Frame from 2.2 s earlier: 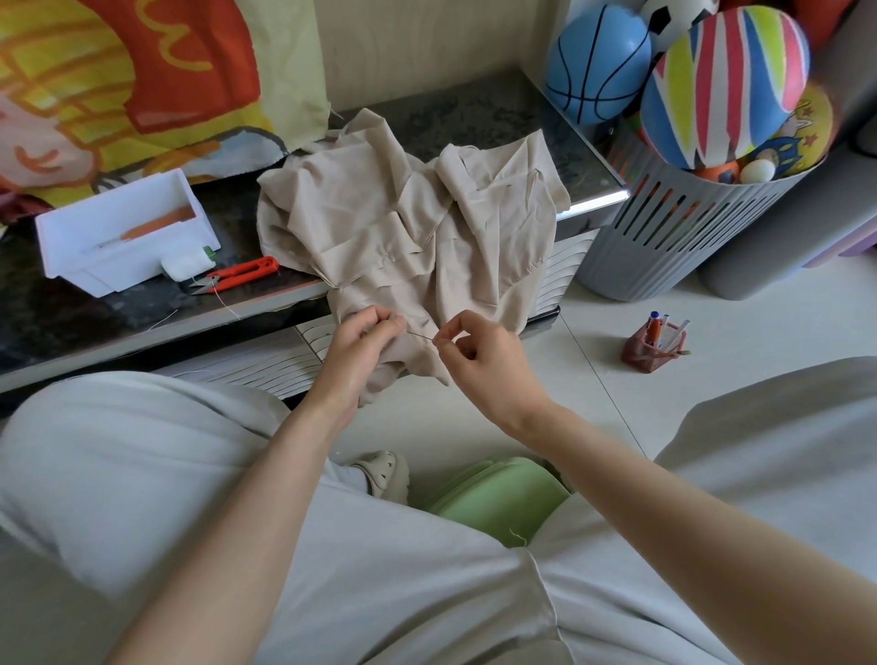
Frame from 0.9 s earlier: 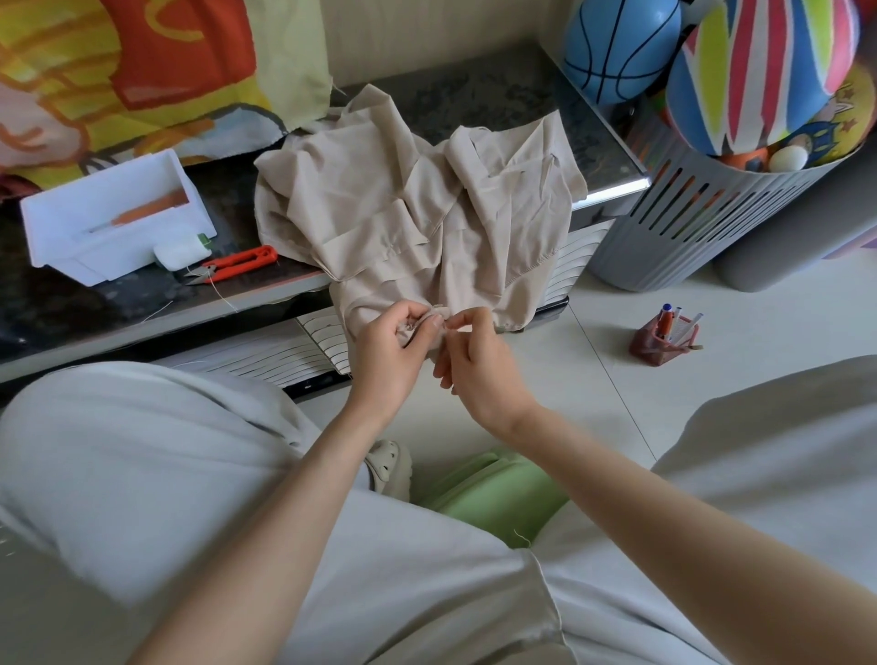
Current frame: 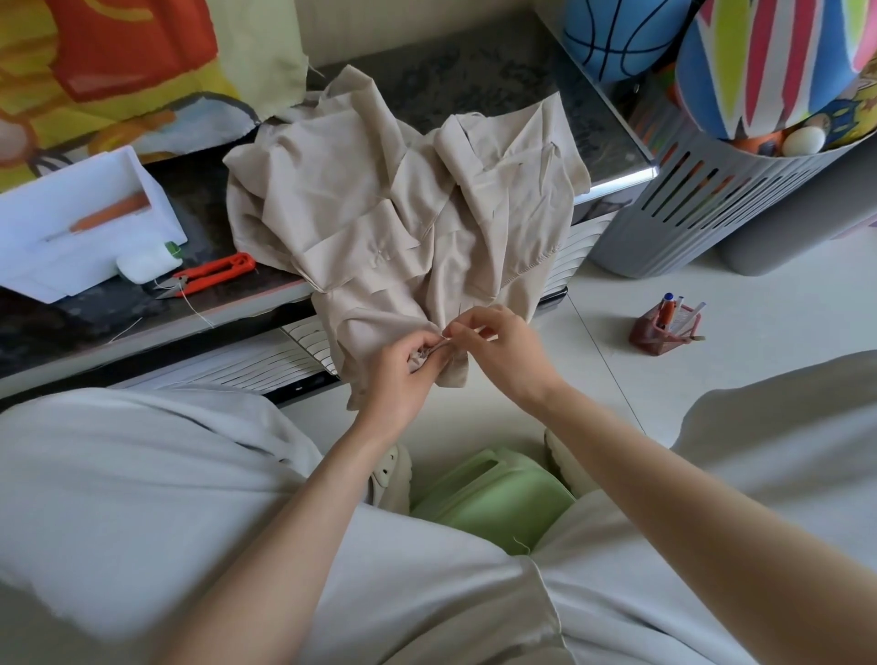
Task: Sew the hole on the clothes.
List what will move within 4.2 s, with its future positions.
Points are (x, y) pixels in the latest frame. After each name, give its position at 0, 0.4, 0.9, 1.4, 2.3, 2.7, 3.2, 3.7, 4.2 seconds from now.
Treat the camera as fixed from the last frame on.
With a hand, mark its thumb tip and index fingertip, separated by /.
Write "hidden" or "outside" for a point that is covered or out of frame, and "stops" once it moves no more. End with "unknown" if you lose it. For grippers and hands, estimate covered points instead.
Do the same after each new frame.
sewing needle with white thread: (444, 339) (500, 308) (512, 348) (556, 340) (463, 348) (457, 360) (455, 360) (457, 360) (463, 352)
left hand: (450, 344)/(454, 353) (434, 347)/(439, 354) (433, 350)/(435, 355) (437, 345)/(438, 358) (443, 347)/(444, 359) (436, 340)/(435, 351) (434, 339)/(432, 353) (438, 338)/(434, 353) (440, 336)/(449, 350)
right hand: (453, 322)/(445, 335) (529, 303)/(518, 301) (519, 354)/(505, 371) (569, 354)/(550, 356) (481, 352)/(450, 349) (463, 358)/(459, 366) (463, 359)/(461, 368) (463, 360)/(459, 370) (448, 357)/(439, 360)

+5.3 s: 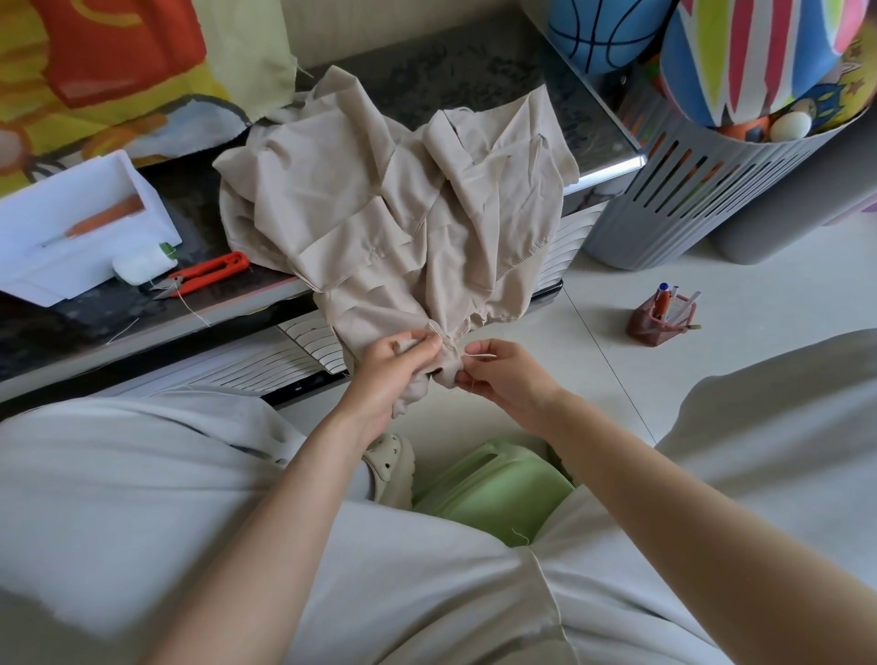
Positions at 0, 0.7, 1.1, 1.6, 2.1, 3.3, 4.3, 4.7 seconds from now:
sewing needle with white thread: (452, 351) (442, 326) (458, 307) (489, 358) (518, 362) (488, 360) (459, 354) (443, 366)
left hand: (438, 335)/(446, 353) (438, 335)/(444, 354) (419, 347)/(424, 354) (410, 335)/(411, 352) (414, 339)/(414, 348) (435, 352)/(430, 360) (423, 340)/(419, 347) (420, 341)/(420, 348)
right hand: (460, 359)/(465, 353) (443, 322)/(439, 327) (450, 317)/(448, 330) (477, 365)/(480, 386) (502, 366)/(507, 383) (476, 368)/(490, 391) (476, 361)/(451, 352) (463, 373)/(457, 381)

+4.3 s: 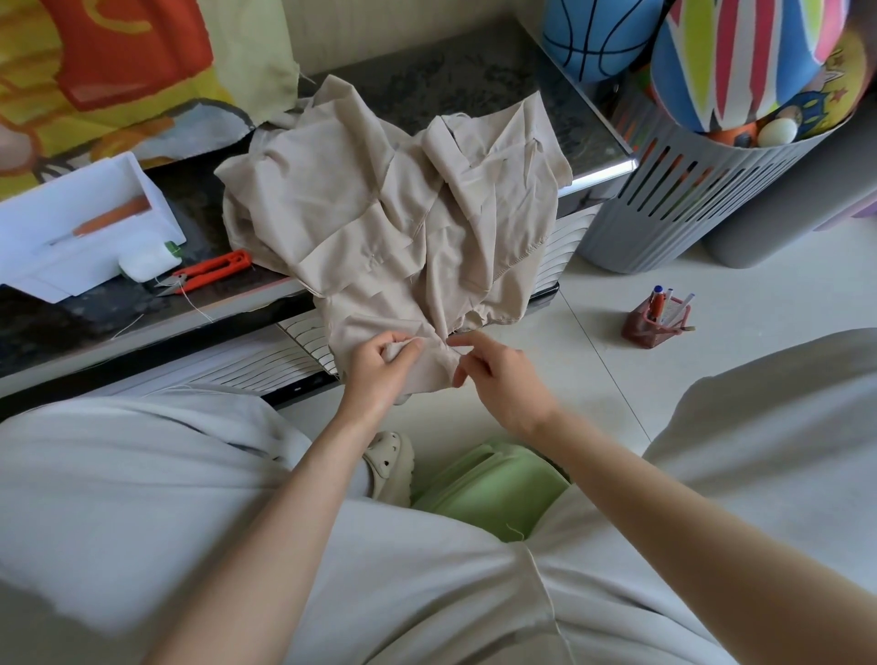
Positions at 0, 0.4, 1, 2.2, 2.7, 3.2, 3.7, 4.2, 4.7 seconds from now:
sewing needle with white thread: (456, 350) (441, 362) (440, 359) (429, 344) (424, 331) (440, 341) (448, 337) (444, 345) (436, 344)
left hand: (421, 336)/(417, 343) (418, 337)/(418, 344) (418, 338)/(417, 346) (417, 332)/(420, 338) (424, 341)/(427, 353) (428, 345)/(433, 354) (432, 349)/(437, 356) (430, 348)/(434, 356) (437, 352)/(438, 359)
right hand: (473, 357)/(448, 348) (460, 368)/(454, 375) (457, 364)/(454, 372) (452, 356)/(436, 352) (440, 349)/(446, 341) (445, 336)/(450, 330) (458, 327)/(455, 338) (446, 330)/(446, 376) (442, 339)/(443, 355)

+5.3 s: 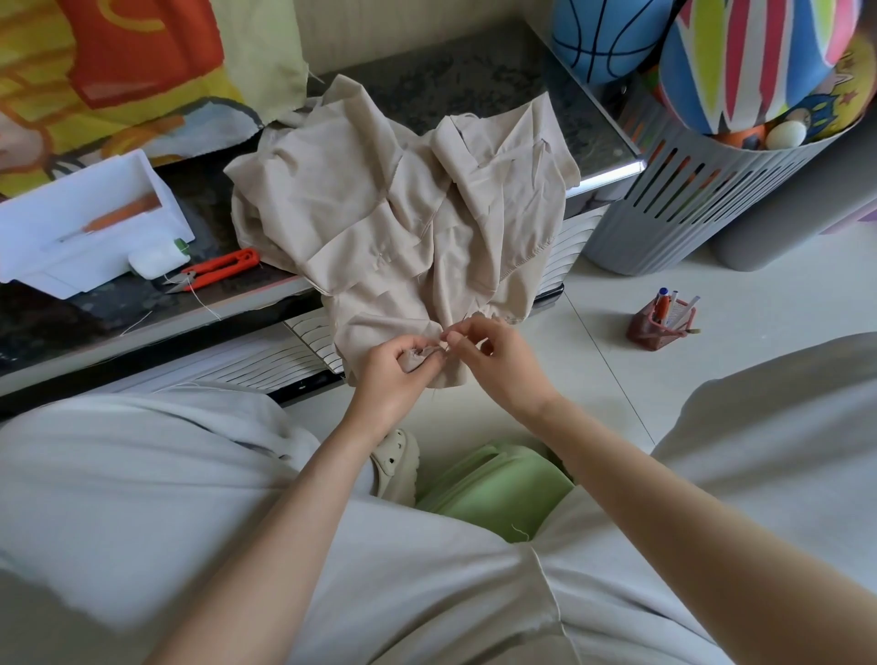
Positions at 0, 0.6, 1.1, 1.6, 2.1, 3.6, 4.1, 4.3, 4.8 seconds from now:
sewing needle with white thread: (444, 339) (516, 271) (505, 375) (493, 322) (466, 346) (456, 354) (453, 341) stops
left hand: (442, 349)/(444, 350) (439, 350)/(436, 353) (437, 349)/(435, 352) (450, 351)/(449, 358) (439, 344)/(437, 353) (438, 336)/(440, 349) (439, 331)/(446, 358) (446, 335)/(453, 356) (435, 333)/(441, 350)
right hand: (447, 333)/(440, 339) (509, 286)/(502, 292) (518, 374)/(502, 391) (501, 327)/(488, 336) (481, 343)/(457, 345) (461, 358)/(463, 360) (451, 351)/(449, 356) (451, 351)/(453, 354) (458, 356)/(460, 350)

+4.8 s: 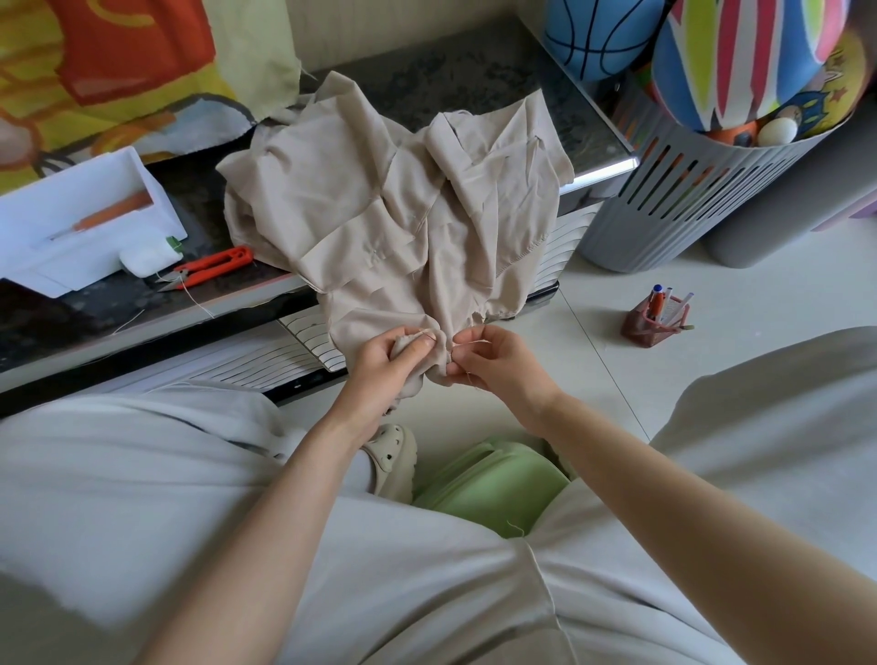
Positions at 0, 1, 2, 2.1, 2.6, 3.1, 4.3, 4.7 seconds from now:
sewing needle with white thread: (448, 343) (428, 327) (484, 318) (479, 310) (454, 324) (446, 344) (436, 349) (435, 339)
left hand: (430, 331)/(436, 347) (426, 328)/(432, 346) (404, 322)/(418, 336) (408, 320)/(425, 334) (424, 336)/(416, 354) (422, 323)/(420, 344) (426, 340)/(412, 359) (429, 334)/(425, 349)
right hand: (453, 353)/(455, 347) (429, 331)/(429, 334) (492, 327)/(482, 337) (485, 320)/(477, 330) (455, 327)/(450, 337) (453, 345)/(441, 347) (443, 354)/(442, 359) (444, 339)/(443, 347)

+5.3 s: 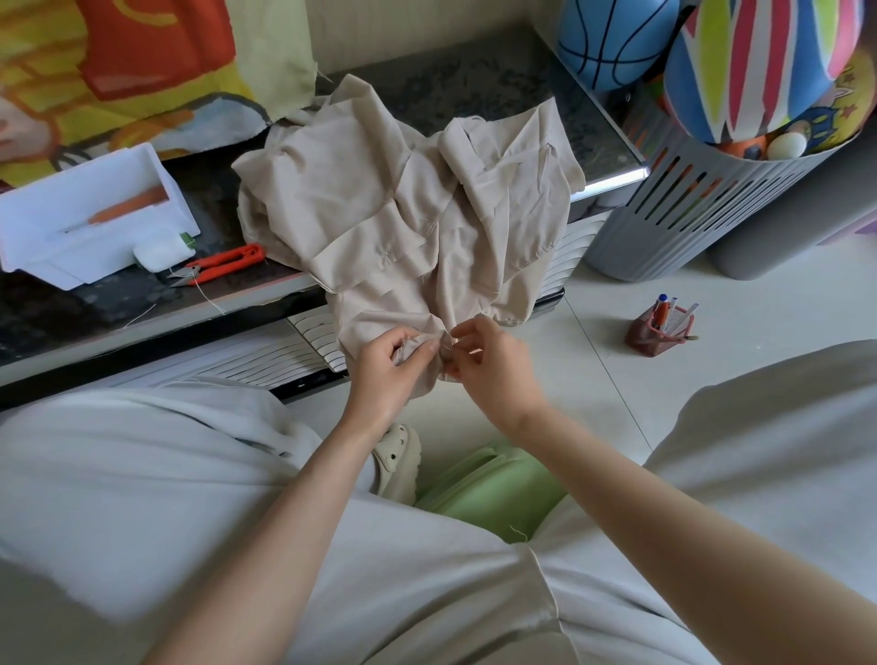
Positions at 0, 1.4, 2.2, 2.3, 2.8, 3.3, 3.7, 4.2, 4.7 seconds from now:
sewing needle with white thread: (447, 339) (463, 302) (527, 307) (532, 308) (536, 302) (451, 336) (446, 352) stops
left hand: (435, 337)/(418, 364) (445, 348)/(451, 357) (444, 360)/(446, 366) (445, 364)/(448, 369) (439, 353)/(445, 363) (431, 341)/(438, 348) (432, 339)/(438, 341) (435, 344)/(442, 347) (431, 337)/(438, 342)
right hand: (455, 344)/(449, 341) (472, 297)/(470, 305) (538, 310)/(524, 313) (545, 312)/(531, 314) (550, 300)/(538, 305) (462, 334)/(450, 343) (461, 356)/(454, 362) stops

